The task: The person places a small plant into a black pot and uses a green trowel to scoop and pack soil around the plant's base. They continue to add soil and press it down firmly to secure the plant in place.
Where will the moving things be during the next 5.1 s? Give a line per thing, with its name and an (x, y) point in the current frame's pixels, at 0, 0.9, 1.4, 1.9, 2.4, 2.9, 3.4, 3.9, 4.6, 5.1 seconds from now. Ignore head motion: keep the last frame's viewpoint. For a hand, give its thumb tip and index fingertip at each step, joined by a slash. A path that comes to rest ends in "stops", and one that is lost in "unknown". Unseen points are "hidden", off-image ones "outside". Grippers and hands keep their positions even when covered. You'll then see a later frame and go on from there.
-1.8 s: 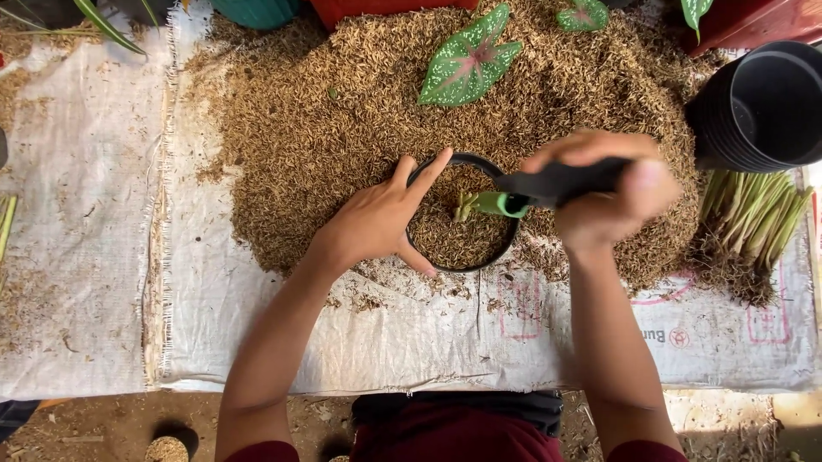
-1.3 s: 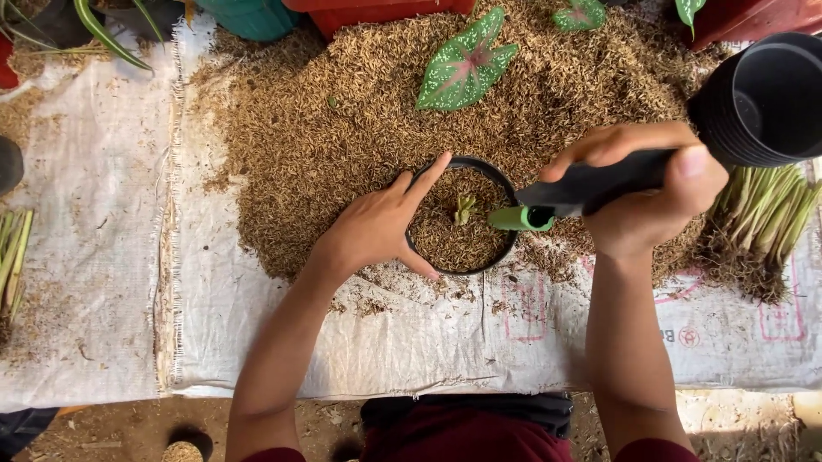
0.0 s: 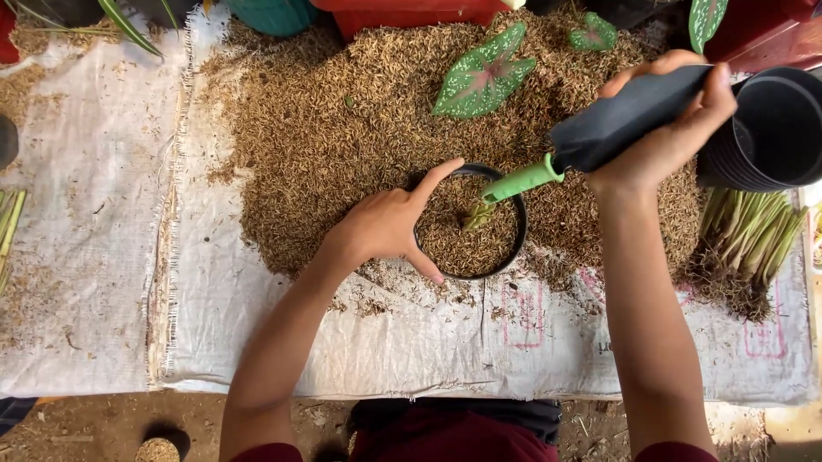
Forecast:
garden trowel with green handle: (584, 144) (589, 206) (639, 187) (576, 259) (552, 238) (535, 220) (556, 212) (566, 193) (532, 188) (525, 194)
left hand: (436, 283)/(454, 158) (436, 286)/(448, 162) (459, 280)/(436, 184) (436, 271)/(419, 199) (454, 280)/(419, 200) (450, 269)/(435, 205) (439, 253)/(420, 190) (432, 243)/(405, 188) (432, 240)/(408, 191) (427, 238)/(405, 194)
right hand: (721, 77)/(656, 76) (545, 200)/(609, 152) (621, 220)/(617, 187) (592, 279)/(584, 260) (554, 253)/(557, 238) (533, 227)/(542, 213) (563, 218)/(566, 209) (581, 206)/(585, 202) (559, 210)/(557, 201) (555, 212)/(552, 204)

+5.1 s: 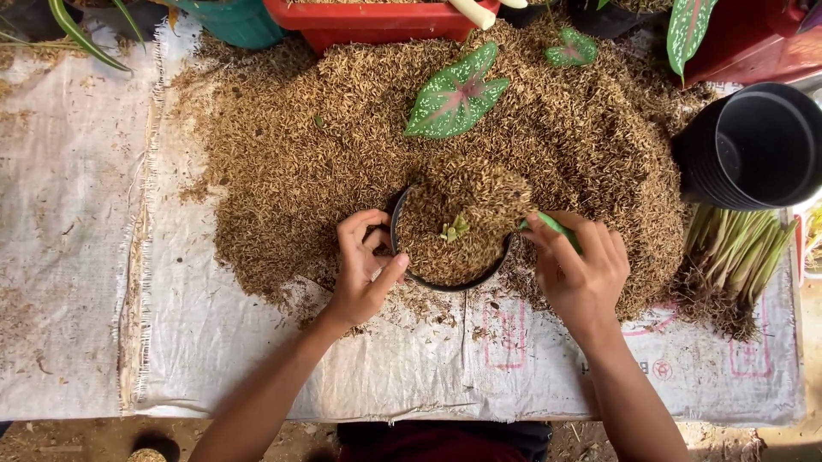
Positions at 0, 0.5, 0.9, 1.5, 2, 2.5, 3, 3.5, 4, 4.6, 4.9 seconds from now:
garden trowel with green handle: (507, 208) (510, 204) (508, 205) (504, 204) (507, 202) (510, 194) (509, 190) (493, 192) (503, 206) (526, 184) (560, 230)
left hand: (407, 256)/(383, 212) (408, 252)/(380, 210) (409, 258)/(383, 213) (401, 247)/(380, 210) (405, 252)/(389, 216) (411, 263)/(384, 218) (417, 268)/(385, 223) (418, 266)/(389, 220) (428, 275)/(391, 217) (430, 271)/(388, 215) (416, 262)/(385, 204)
right hand: (538, 227)/(534, 219) (539, 224)/(540, 215) (534, 225)/(535, 214) (538, 225)/(533, 218) (543, 223)/(537, 220) (540, 218)/(540, 212) (542, 216)/(536, 211) (540, 217)/(521, 214) (553, 221)/(535, 222) (578, 204)/(564, 201) (594, 243)/(589, 232)

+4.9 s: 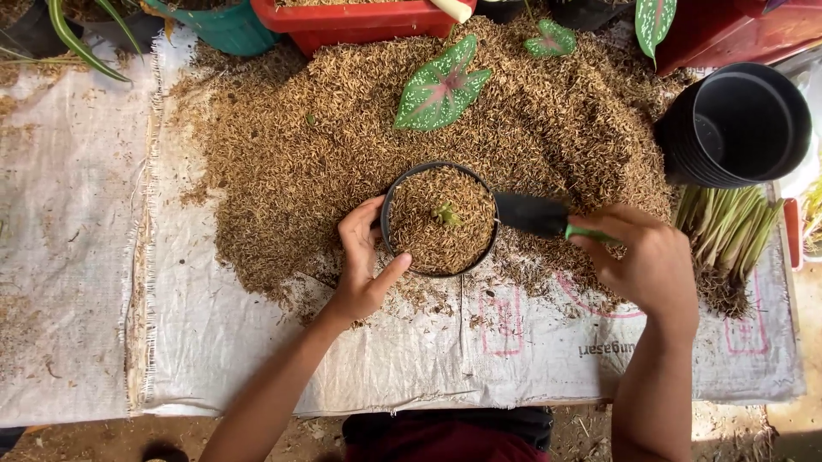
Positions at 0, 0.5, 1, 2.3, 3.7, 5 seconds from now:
garden trowel with green handle: (550, 221) (505, 194) (531, 184) (490, 203) (508, 188) (496, 183)
left hand: (410, 255)/(378, 200) (415, 261)/(380, 213) (410, 258)/(377, 213) (402, 248)/(376, 206) (389, 221)/(362, 188) (392, 237)/(372, 199)
right hand: (583, 232)/(578, 222) (517, 206)/(513, 200) (559, 203)/(558, 195) (542, 209)/(524, 212) (559, 197)/(537, 197) (546, 191)/(526, 187)

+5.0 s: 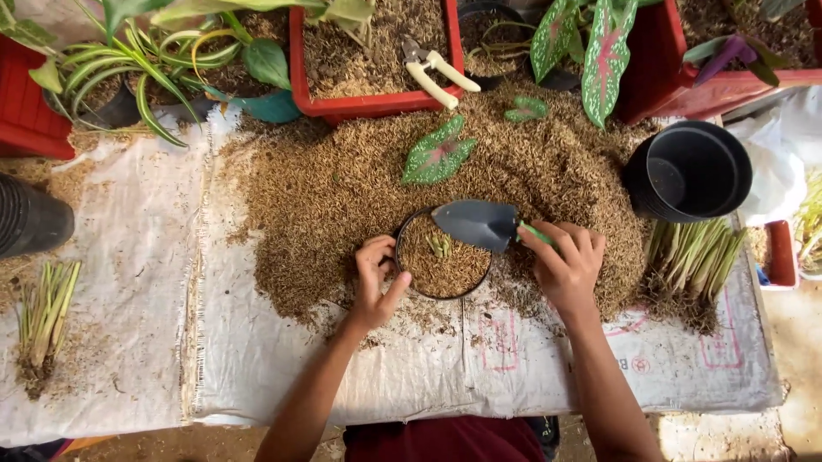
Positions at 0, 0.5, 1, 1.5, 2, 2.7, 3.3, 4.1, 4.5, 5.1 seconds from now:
garden trowel with green handle: (495, 226) (492, 225) (483, 231) (486, 230) (485, 227) (485, 226) (485, 221) (481, 217) (476, 225) (490, 231)
left hand: (408, 272)/(391, 240) (409, 269)/(395, 229) (409, 261)/(396, 224) (400, 258)/(386, 224) (399, 258)/(384, 224) (402, 262)/(385, 228) (403, 267)/(387, 229) (400, 262)/(387, 225) (395, 251)/(385, 225) (393, 250)/(390, 230)
right hand: (537, 232)/(519, 230) (543, 236)/(516, 231) (532, 235)/(506, 236) (530, 232)/(510, 236) (526, 229)/(508, 232) (528, 228)/(507, 232) (522, 222)/(509, 222) (519, 220)/(503, 220) (516, 225)/(501, 230) (526, 230)/(516, 231)

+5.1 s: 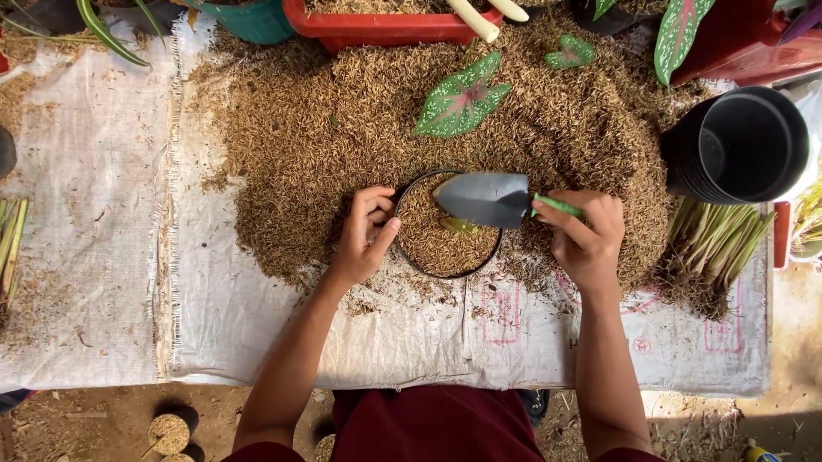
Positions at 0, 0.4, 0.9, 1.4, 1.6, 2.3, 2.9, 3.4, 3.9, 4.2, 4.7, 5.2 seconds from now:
garden trowel with green handle: (505, 201) (501, 201) (509, 197) (542, 175) (541, 200) (509, 190) (497, 177) (515, 180) (506, 193) (508, 184) (508, 188) (528, 202)
left hand: (395, 217)/(392, 193) (409, 238)/(402, 199) (403, 220)/(397, 187) (407, 235)/(401, 195) (404, 234)/(400, 195) (407, 235)/(401, 194) (404, 238)/(401, 193) (404, 241)/(400, 194) (403, 239)/(399, 194) (403, 239)/(400, 195) (400, 233)/(402, 192) (405, 244)/(397, 203)
right hand: (545, 203)/(535, 204) (541, 205)/(530, 206) (547, 203)/(537, 200) (570, 190)/(569, 182) (568, 214)/(565, 208) (527, 201)/(523, 195) (515, 191)/(506, 182) (539, 188)/(536, 180) (548, 204)/(530, 206) (538, 199)/(533, 193) (543, 200)/(538, 193) (551, 215)/(553, 212)

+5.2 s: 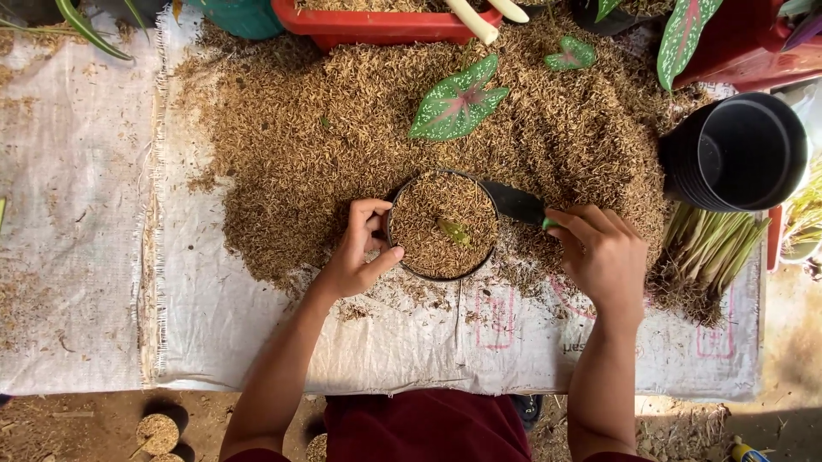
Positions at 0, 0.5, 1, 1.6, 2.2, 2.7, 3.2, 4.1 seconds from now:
garden trowel with green handle: (527, 209) (493, 188) (514, 179) (500, 196) (496, 198) (499, 197) (527, 184) (520, 183)
left hand: (402, 252)/(393, 209) (395, 237)/(385, 201) (395, 243)/(386, 198) (394, 234)/(386, 198) (400, 249)/(390, 201) (394, 244)/(389, 203) (397, 241)/(388, 198) (399, 243)/(383, 195)
right hand: (550, 222)/(552, 220) (510, 203)/(508, 194) (538, 195)/(534, 189) (507, 216)/(513, 202) (501, 222)/(511, 202) (506, 218)/(516, 203) (539, 204)/(550, 190) (536, 212)/(542, 196)

